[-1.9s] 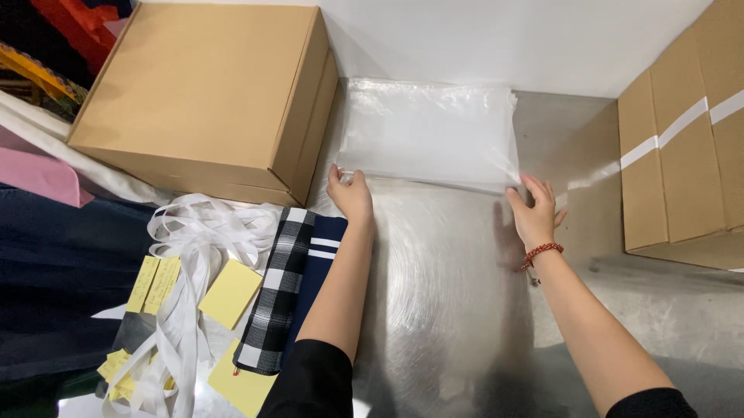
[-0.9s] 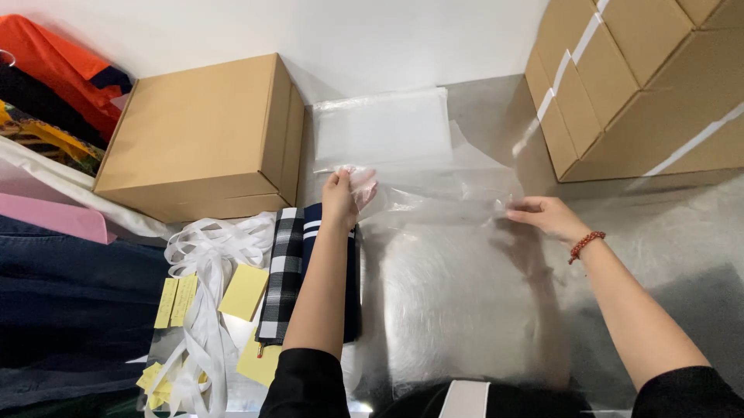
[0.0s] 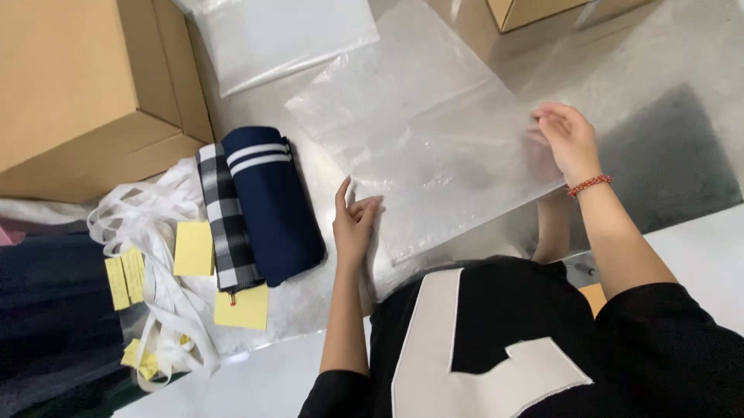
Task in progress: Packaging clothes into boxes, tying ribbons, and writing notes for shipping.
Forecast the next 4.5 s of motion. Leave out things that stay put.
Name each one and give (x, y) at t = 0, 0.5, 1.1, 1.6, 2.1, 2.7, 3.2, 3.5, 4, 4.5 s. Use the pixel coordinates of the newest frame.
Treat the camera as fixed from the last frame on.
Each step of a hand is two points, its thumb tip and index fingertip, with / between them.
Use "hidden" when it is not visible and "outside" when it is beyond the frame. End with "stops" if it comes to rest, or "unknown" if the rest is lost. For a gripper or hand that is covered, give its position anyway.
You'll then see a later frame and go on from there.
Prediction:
clear plastic zip bag: (424, 128) (419, 126) (406, 100) (407, 99) (405, 97) (396, 98) (403, 97) (368, 97) (408, 118) (409, 122)
left hand: (374, 202)/(343, 176) (369, 195)/(332, 174) (380, 202)/(381, 195) (372, 200)/(376, 192) (370, 200)/(374, 191) (403, 194)/(403, 187) (434, 169)/(433, 170) (419, 159)/(415, 160) (448, 177)/(447, 174) (449, 175)/(447, 173)
right hand: (538, 120)/(538, 107) (434, 182)/(434, 152) (401, 192)/(396, 178) (379, 211)/(380, 210) (401, 193)/(399, 194) (529, 124)/(528, 122) (514, 152)/(497, 145) (441, 165)/(445, 174) (489, 170)/(478, 174) (387, 159)/(375, 121)

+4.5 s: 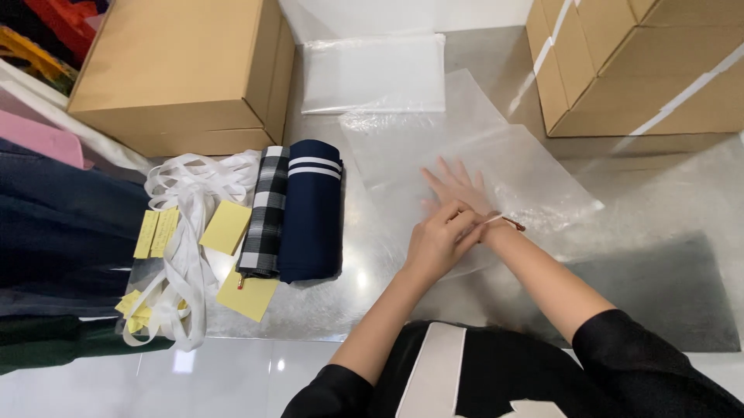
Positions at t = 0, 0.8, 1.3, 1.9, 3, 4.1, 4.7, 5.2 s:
clear plastic zip bag: (463, 168) (408, 133) (422, 142) (422, 142) (449, 140) (449, 136) (438, 124) (421, 142)
rolled navy garment with white stripes: (313, 210) (313, 210) (317, 207) (343, 217) (558, 239) (507, 236) (475, 189) (443, 172)
left hand: (478, 227)/(477, 224) (444, 204)/(444, 197) (313, 202)/(282, 190) (351, 215)/(317, 207) (462, 237)/(458, 212) (431, 231)/(455, 204) (429, 224)/(457, 205) (407, 236)/(427, 215)
right hand: (422, 205)/(422, 171) (418, 202)/(422, 147) (451, 215)/(471, 165) (450, 241)/(445, 234) (554, 218)/(562, 196) (503, 209)/(508, 211) (481, 157)/(500, 179) (453, 173)/(467, 181)

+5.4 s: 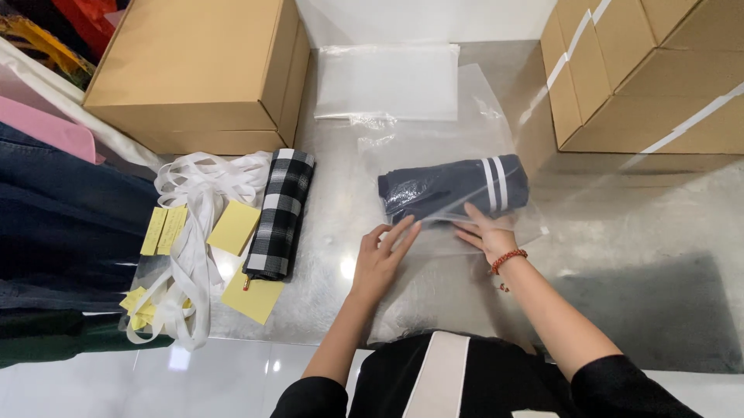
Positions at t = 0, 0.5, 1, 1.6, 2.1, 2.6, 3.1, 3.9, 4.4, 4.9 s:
clear plastic zip bag: (448, 168) (452, 172) (452, 164) (421, 146) (414, 142) (422, 155) (421, 175) stops
rolled navy garment with white stripes: (453, 189) (456, 190) (447, 175) (407, 101) (400, 82) (405, 104) stops
left hand: (391, 243)/(418, 226) (405, 254)/(399, 221) (394, 251)/(409, 243) (366, 241)/(380, 238) (361, 246)/(377, 234) (372, 238)/(374, 233) (358, 263)/(353, 248) (405, 168)/(395, 140) (404, 172)/(400, 147) (380, 175)/(368, 154)
right hand: (462, 206)/(467, 208) (451, 250)/(449, 225) (439, 214)/(437, 204) (400, 139)/(403, 130) (408, 140)/(408, 114) (455, 214)/(456, 191) (470, 305)/(456, 284) (418, 160)/(417, 136) (403, 169)/(399, 153) (461, 167)/(467, 147)

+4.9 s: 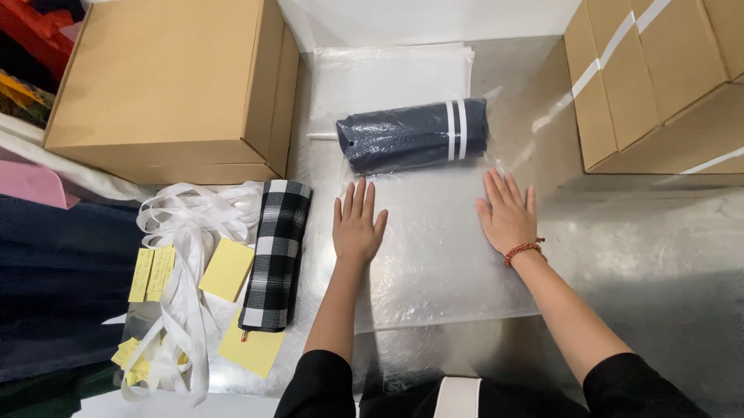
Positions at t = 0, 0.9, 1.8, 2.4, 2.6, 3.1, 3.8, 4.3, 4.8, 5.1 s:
clear plastic zip bag: (432, 211) (430, 211) (430, 210) (429, 203) (431, 204) (427, 167) (433, 202) (434, 232) stops
rolled navy garment with white stripes: (413, 135) (413, 135) (413, 135) (413, 135) (413, 135) (414, 121) (424, 183) (423, 207) stops
left hand: (386, 212)/(371, 186) (515, 317)/(519, 298) (379, 331)/(376, 329) (344, 224)/(329, 215) (343, 212)/(334, 211) (333, 153)/(333, 159) (326, 228)/(336, 243) (359, 291)/(349, 300) (350, 245)/(337, 240) (359, 212)/(353, 217)
right hand: (478, 201)/(485, 176) (538, 290)/(546, 291) (531, 289)/(524, 269) (513, 199)/(525, 187) (499, 188)/(507, 193) (521, 134)/(519, 150) (544, 222)/(542, 229) (520, 277)/(531, 277) (522, 214)/(526, 213) (492, 183)/(492, 192)

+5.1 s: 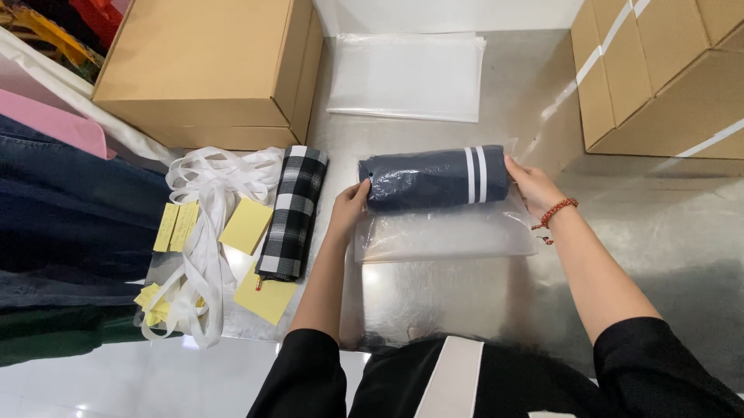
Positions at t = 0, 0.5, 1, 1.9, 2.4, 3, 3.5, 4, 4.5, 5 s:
clear plastic zip bag: (442, 201) (445, 215) (447, 214) (547, 214) (553, 218) (533, 229) stops
rolled navy garment with white stripes: (434, 179) (442, 196) (440, 195) (551, 196) (539, 212) stops
left hand: (373, 176)/(366, 185) (381, 197)/(373, 195) (381, 203)/(369, 202) (494, 201)/(475, 200) (463, 237)/(452, 240) (456, 260)/(445, 264) (445, 270)/(437, 274) (370, 263)/(367, 254) (236, 224)/(248, 215) (215, 206)/(227, 199)
right hand: (498, 153)/(497, 167) (508, 181)/(506, 186) (503, 187)/(517, 183) (630, 192)/(644, 196) (568, 214)/(597, 191) (471, 292)/(478, 265) (465, 308)/(463, 286) (400, 268)/(395, 250) (286, 130)/(288, 141) (269, 81)/(289, 110)

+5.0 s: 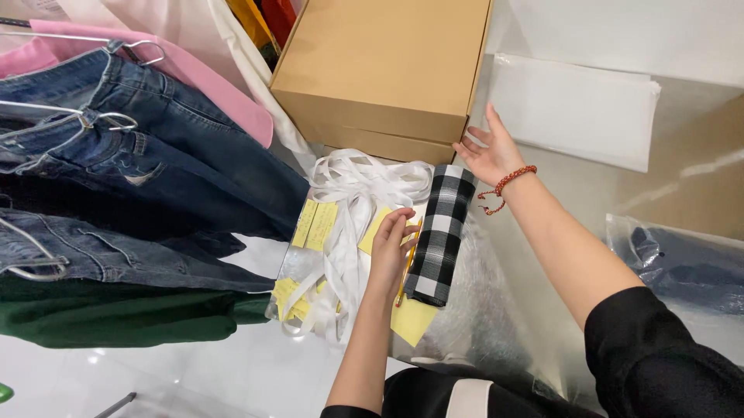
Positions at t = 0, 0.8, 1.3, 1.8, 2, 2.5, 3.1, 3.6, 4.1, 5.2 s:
clear plastic zip bag: (686, 279) (686, 279) (686, 279) (686, 279) (686, 279) (686, 279) (686, 279) (686, 279) (705, 299) outside
rolled navy garment with white stripes: (695, 267) (695, 267) (695, 267) (695, 267) (695, 267) (695, 267) (695, 267) (695, 267) (709, 277) outside
brown cardboard mailer box: (384, 52) (499, 55) (643, 180) (633, 189) (645, 196) (672, 199) (624, 190) (632, 188) (629, 189) (620, 205)
left hand: (402, 217)/(411, 211) (468, 228)/(462, 207) (605, 277)/(590, 277) (608, 276)/(591, 276) (637, 281)/(613, 278) outside/(714, 93) (725, 65)/(695, 53) (722, 273)/(715, 256) (699, 264)/(726, 256) outside/(686, 319)
right hand: (488, 100)/(469, 127) (667, 133)/(612, 137) outside outside outside outside outside outside outside outside

